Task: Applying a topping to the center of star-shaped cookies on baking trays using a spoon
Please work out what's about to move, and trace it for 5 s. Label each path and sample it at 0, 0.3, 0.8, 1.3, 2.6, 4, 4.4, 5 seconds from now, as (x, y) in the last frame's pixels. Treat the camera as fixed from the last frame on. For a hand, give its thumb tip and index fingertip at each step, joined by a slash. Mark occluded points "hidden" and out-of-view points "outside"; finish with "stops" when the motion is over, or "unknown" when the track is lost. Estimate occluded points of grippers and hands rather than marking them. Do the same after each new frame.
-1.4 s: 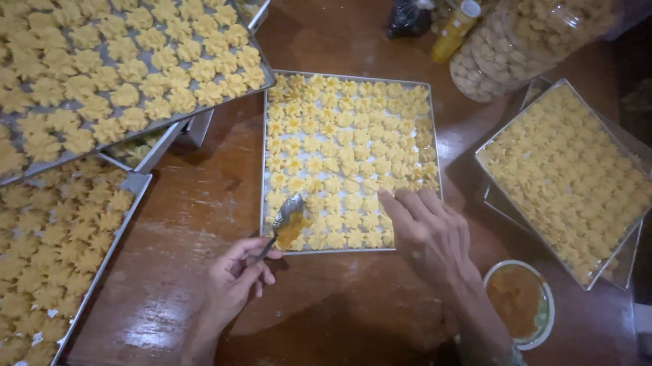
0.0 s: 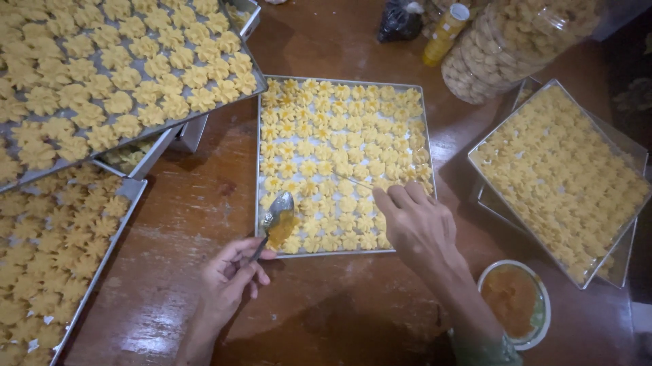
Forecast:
metal spoon: (271, 224) (276, 212) (302, 189) (296, 200) (293, 200) (295, 204) (295, 204) (282, 194)
thin wooden stick: (359, 183) (361, 175) (368, 167) (358, 171) (351, 199) (351, 187) (351, 188) (357, 167)
left hand: (256, 262)/(261, 241) (264, 249)/(270, 231) (287, 233)/(293, 211) (284, 231)/(290, 211) (280, 234)/(286, 217) (281, 236)/(287, 218) (281, 238)/(288, 219) (270, 230)/(280, 215)
right hand: (396, 201)/(383, 196) (411, 207)/(389, 188) (424, 198)/(395, 177) (424, 200)/(389, 183) (409, 207)/(382, 207) (401, 201)/(386, 202) (405, 202)/(385, 201) (405, 179)/(384, 177)

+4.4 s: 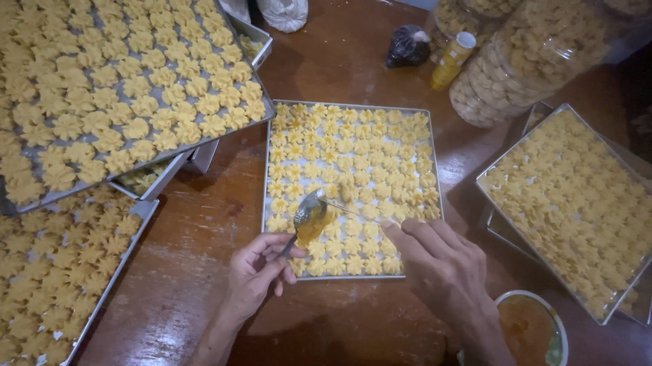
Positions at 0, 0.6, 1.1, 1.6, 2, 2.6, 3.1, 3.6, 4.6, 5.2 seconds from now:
metal spoon: (300, 225) (287, 214) (274, 210) (275, 211) (274, 211) (275, 212) (288, 217) (296, 219) (297, 221) (287, 215)
thin wooden stick: (354, 212) (360, 191) (339, 180) (333, 177) (330, 175) (335, 171) (341, 214) (346, 214) (349, 210) (358, 194)
left hand: (285, 258)/(292, 239) (275, 250)/(285, 235) (265, 248)/(270, 230) (265, 248)/(270, 231) (264, 248)/(269, 231) (264, 250)/(270, 230) (275, 251)/(281, 232) (282, 256)/(288, 235) (285, 255)/(291, 237) (273, 250)/(280, 233)
right hand: (406, 229)/(386, 226) (408, 204)/(387, 201) (384, 202)/(361, 186) (374, 190)/(358, 184) (379, 181)/(363, 186) (390, 187)/(361, 179) (402, 228)/(375, 229) (387, 229)/(376, 228) (390, 227)/(378, 223) (406, 214)/(386, 208)

